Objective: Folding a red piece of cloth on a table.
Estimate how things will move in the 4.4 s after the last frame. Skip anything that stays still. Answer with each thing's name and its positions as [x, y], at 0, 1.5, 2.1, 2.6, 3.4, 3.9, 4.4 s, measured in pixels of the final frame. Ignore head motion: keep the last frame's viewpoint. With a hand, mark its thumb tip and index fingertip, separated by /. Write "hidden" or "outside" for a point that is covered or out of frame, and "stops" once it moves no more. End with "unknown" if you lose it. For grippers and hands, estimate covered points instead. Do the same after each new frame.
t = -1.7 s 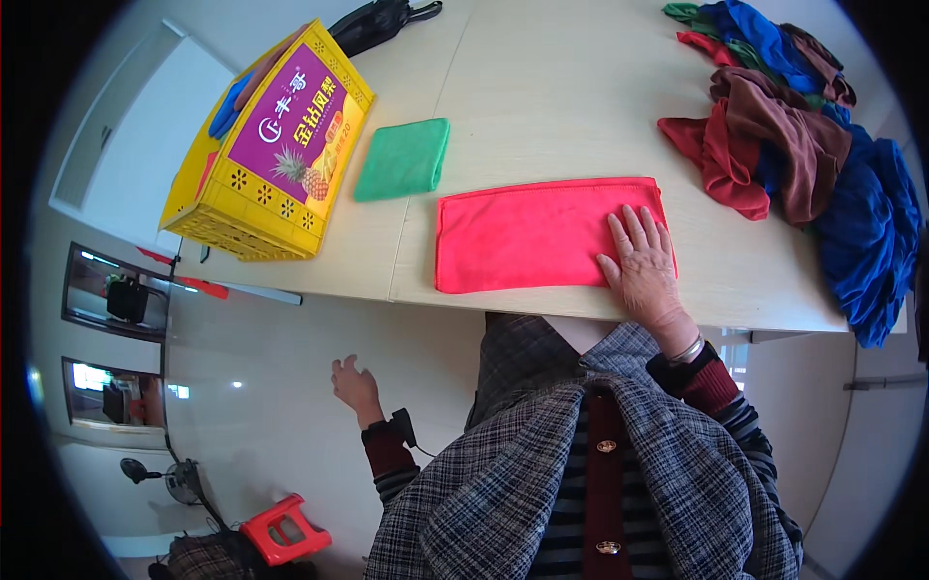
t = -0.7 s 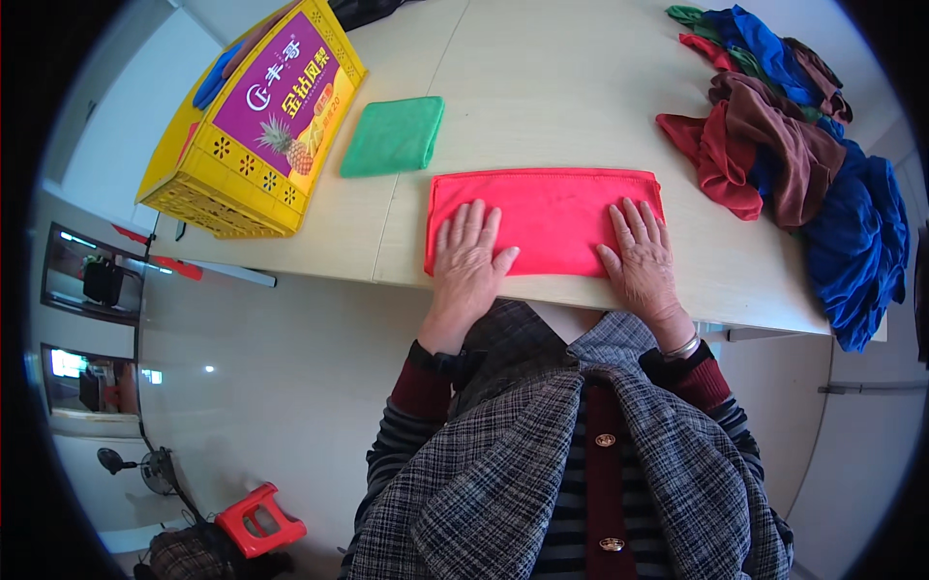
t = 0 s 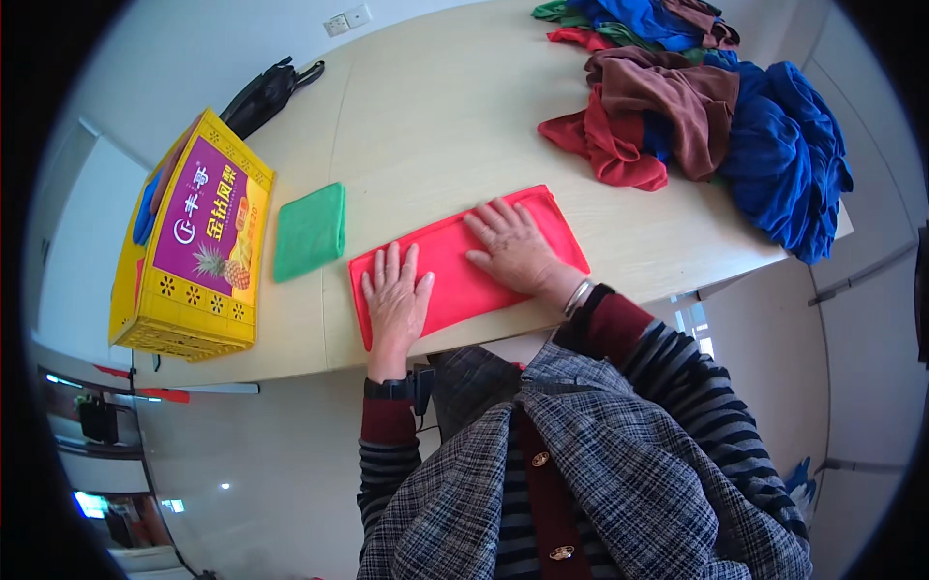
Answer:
left hand: [429, 277]/[409, 247] [489, 321]/[469, 280] [489, 312]/[467, 273] [482, 327]/[461, 286] [442, 349]/[421, 314] [436, 349]/[415, 316] [429, 352]/[408, 320]
right hand: [471, 256]/[472, 215] [556, 263]/[551, 229] [557, 253]/[553, 221] [576, 274]/[572, 240] [580, 282]/[576, 247] [573, 285]/[571, 247] [566, 289]/[569, 250]

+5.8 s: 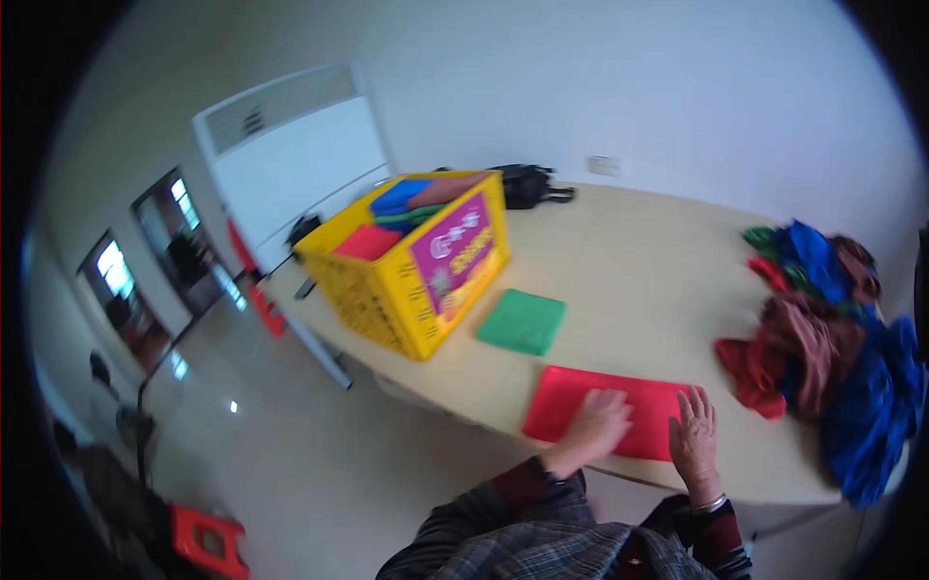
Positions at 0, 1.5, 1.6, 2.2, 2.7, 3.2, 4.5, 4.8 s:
left hand: [623, 424]/[624, 406] [594, 412]/[584, 380] [595, 412]/[585, 380] [598, 416]/[595, 386] [559, 399]/[548, 371] [609, 433]/[609, 402] [545, 402]/[544, 391] [544, 393]/[552, 383]
right hand: [672, 422]/[682, 395] [665, 421]/[679, 396] [666, 421]/[681, 396] [616, 424]/[629, 396] [679, 418]/[695, 396] [623, 432]/[639, 403] [616, 417]/[635, 392] [613, 419]/[628, 394]

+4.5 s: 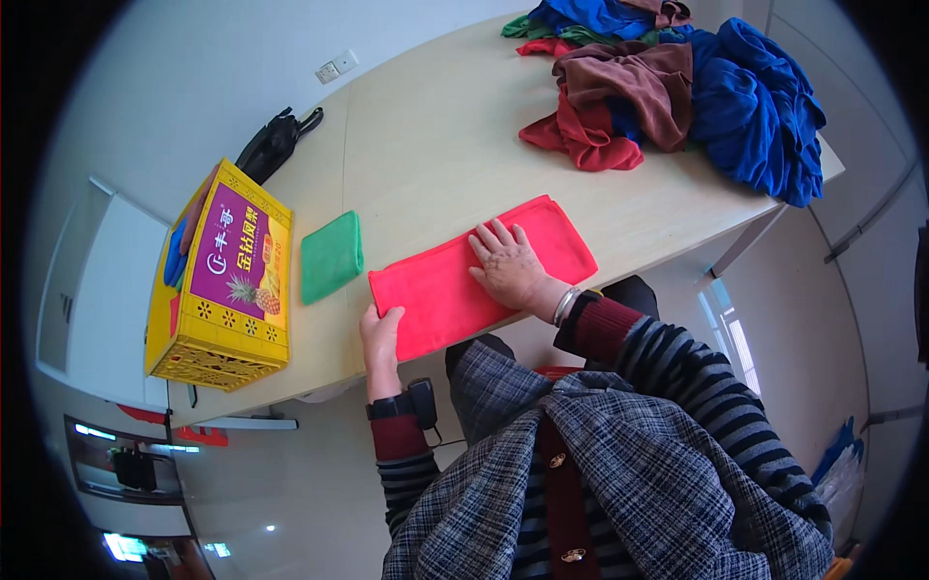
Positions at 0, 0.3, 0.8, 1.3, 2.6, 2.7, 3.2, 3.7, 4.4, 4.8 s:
red folded cloth: [480, 275] [477, 274] [510, 260] [521, 251] [525, 254] [522, 255] [523, 252] [500, 263] stops
left hand: [401, 306]/[396, 296] [386, 301]/[389, 285] [483, 211]/[487, 205] [547, 217]/[540, 221] [515, 276]/[495, 241] [515, 277]/[494, 241] [511, 286]/[492, 251] [508, 309]/[488, 283] [485, 273]/[472, 241] [488, 259]/[472, 230]
right hand: [472, 269]/[474, 234] [470, 273]/[468, 240] [493, 302]/[486, 268] [519, 355]/[518, 329] [506, 256]/[507, 223] [508, 250]/[509, 215] [569, 259]/[576, 226] [526, 221]/[521, 206] [500, 266]/[511, 224] [517, 250]/[529, 211]

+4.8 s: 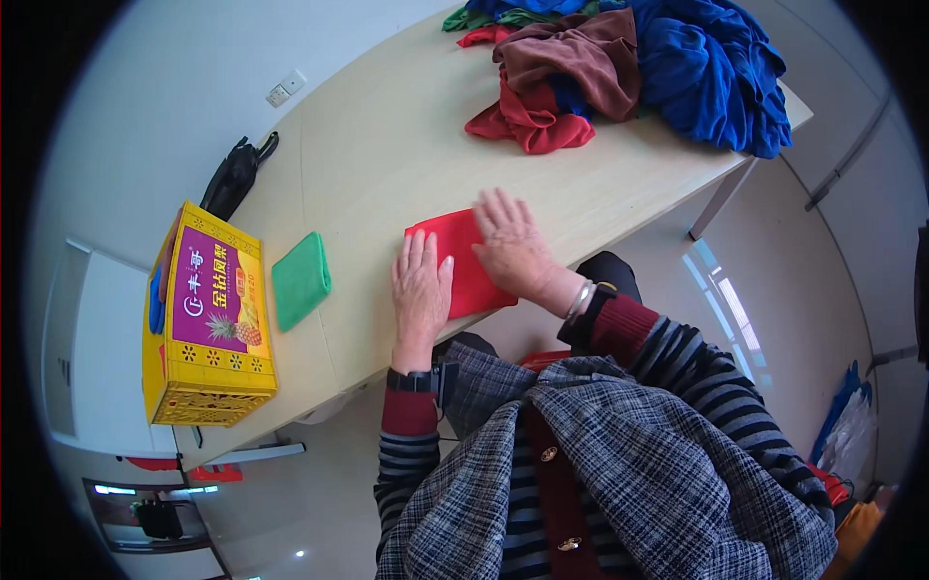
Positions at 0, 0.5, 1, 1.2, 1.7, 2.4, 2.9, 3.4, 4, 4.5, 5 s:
left hand: [448, 262]/[428, 235] [449, 246]/[429, 222] [486, 248]/[475, 215] [486, 246]/[477, 216] [484, 247]/[476, 218] [477, 248]/[466, 218] [455, 260]/[433, 232] [447, 259]/[418, 237] [496, 571]/[472, 543] outside outside
right hand: [475, 248]/[482, 206] [472, 237]/[476, 203] [521, 283]/[511, 271] [521, 286]/[509, 281] [509, 301]/[487, 296] [493, 286]/[481, 270] [461, 250]/[463, 212] [457, 254]/[448, 219] [454, 261]/[440, 231] [455, 260]/[440, 232] unknown

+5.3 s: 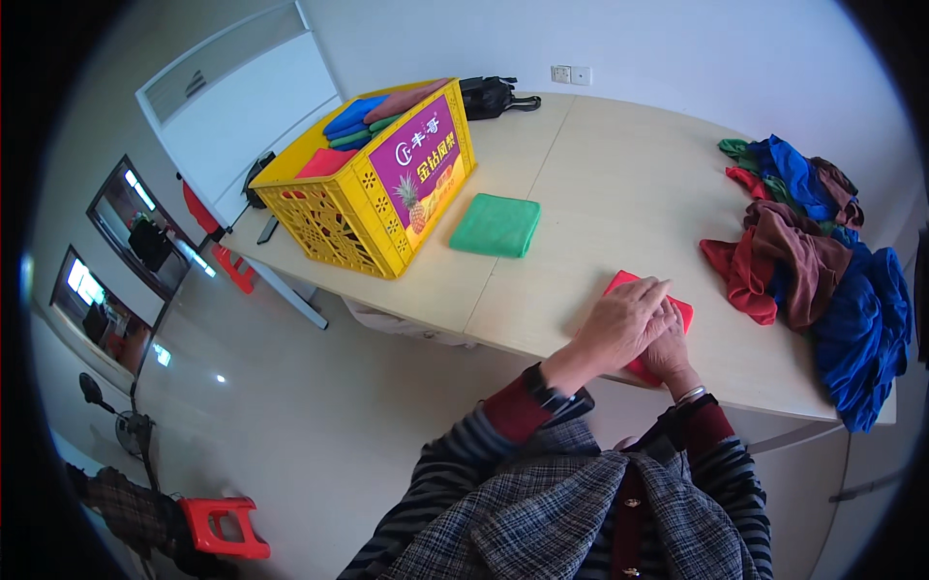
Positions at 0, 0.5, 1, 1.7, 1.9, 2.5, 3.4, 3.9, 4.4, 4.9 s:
red folded cloth: [639, 325] [639, 325] [650, 332] [628, 335] [625, 332] [620, 335] [622, 331] [628, 333] [640, 333] [638, 324]
left hand: [671, 323]/[672, 281] [655, 323]/[643, 286] [652, 319]/[635, 283] [633, 353]/[630, 316] [628, 344]/[627, 306] [619, 367]/[606, 313] [626, 354]/[613, 303] [621, 343]/[611, 299] [629, 353]/[606, 317] [647, 321]/[638, 290]
right hand: [636, 324]/[642, 294] [637, 325]/[646, 294] [663, 326]/[685, 304] [664, 352]/[681, 330] [628, 318]/[635, 293] [635, 309]/[640, 287] [627, 316]/[634, 290] [668, 320]/[681, 302] [679, 328]/[695, 306] [645, 321]/[658, 293]

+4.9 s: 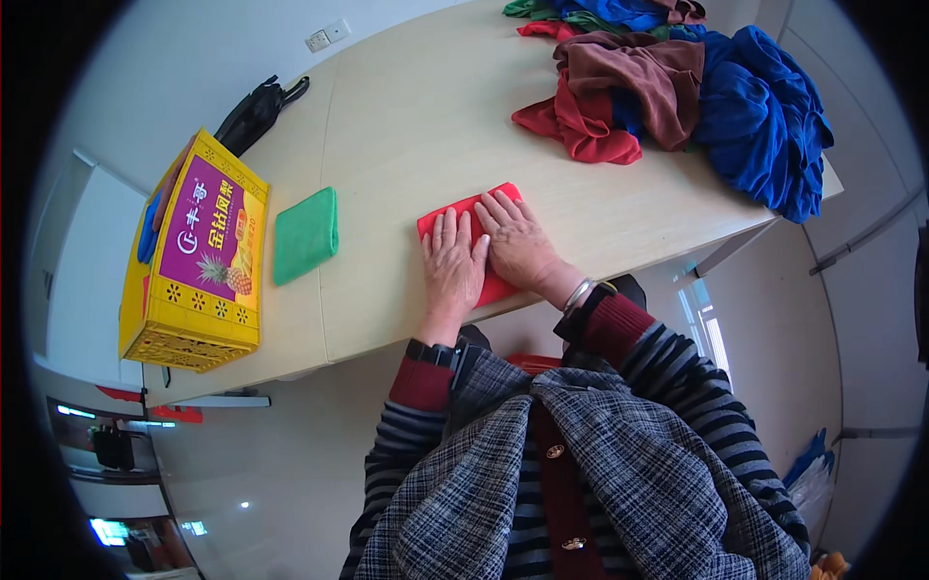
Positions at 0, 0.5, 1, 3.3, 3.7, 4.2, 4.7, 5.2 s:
red folded cloth: [473, 246] [473, 246] [473, 246] [482, 248] [457, 251] [465, 249] [462, 268] [455, 271]
left hand: [483, 238]/[457, 212] [484, 244]/[441, 217] [450, 259]/[407, 239] [471, 291]/[450, 248] [454, 257]/[429, 229] [465, 259]/[431, 228] [434, 239]/[409, 212] [453, 268]/[428, 235]
right hand: [483, 238]/[480, 201] [489, 241]/[494, 200] [526, 229]/[534, 196] [482, 237]/[488, 199] [463, 242]/[460, 203] [457, 227]/[459, 192] [500, 251]/[509, 221] [455, 260]/[446, 226]

